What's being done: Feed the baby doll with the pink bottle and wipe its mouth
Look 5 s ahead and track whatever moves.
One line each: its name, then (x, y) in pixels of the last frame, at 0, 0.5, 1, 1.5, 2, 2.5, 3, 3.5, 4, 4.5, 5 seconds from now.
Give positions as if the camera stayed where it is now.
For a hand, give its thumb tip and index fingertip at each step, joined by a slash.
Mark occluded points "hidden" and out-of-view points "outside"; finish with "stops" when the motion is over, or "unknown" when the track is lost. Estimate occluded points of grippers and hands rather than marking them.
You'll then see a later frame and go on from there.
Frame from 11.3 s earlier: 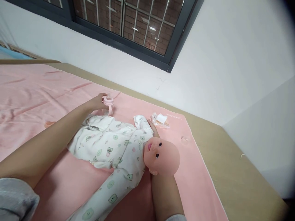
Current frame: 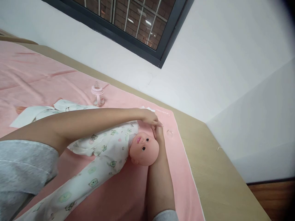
baby doll in white pajamas: (105, 140) (94, 136) stops
white wipe: (151, 110) (151, 113) (153, 118) (133, 118) (130, 115) (127, 115) (126, 120) (131, 138) (129, 138) (130, 134) (132, 133)
left hand: (162, 128)/(154, 129) (152, 108)/(147, 109) (141, 106)/(141, 103) (137, 121)/(141, 113) (135, 122)/(137, 120) (139, 120)/(139, 119) (137, 123)/(130, 124) (135, 140)/(129, 140) (134, 139)/(129, 139) (133, 136)/(127, 135) (133, 134)/(133, 138)

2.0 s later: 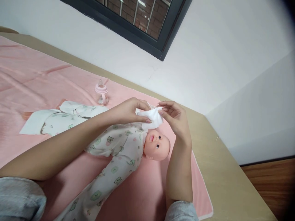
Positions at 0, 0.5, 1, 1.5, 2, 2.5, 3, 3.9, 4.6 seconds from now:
white wipe: (152, 118) (150, 119) (149, 123) (150, 138) (148, 138) (148, 134) (149, 133) (152, 130) (155, 133)
left hand: (152, 123)/(152, 120) (157, 121)/(156, 120) (155, 124)/(147, 124) (150, 139)/(145, 139) (148, 138)/(144, 138) (146, 135)/(142, 134) (147, 132)/(147, 136) (147, 131)/(153, 134) (146, 132)/(154, 140)
right hand: (160, 111)/(159, 104) (152, 110)/(154, 97) (166, 110)/(168, 101) (156, 121)/(157, 119) stops

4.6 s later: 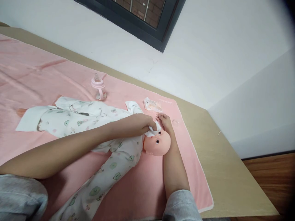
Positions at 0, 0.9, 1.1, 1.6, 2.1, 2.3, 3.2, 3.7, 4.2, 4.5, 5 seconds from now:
left hand: (145, 127)/(153, 135) (145, 124)/(153, 130) (143, 126)/(152, 131) (146, 133)/(149, 138) (148, 132)/(149, 136) (148, 132)/(149, 135) (147, 127)/(151, 130) (146, 127)/(153, 133) (145, 129)/(154, 134) (146, 128)/(153, 133) (145, 125)/(152, 130)

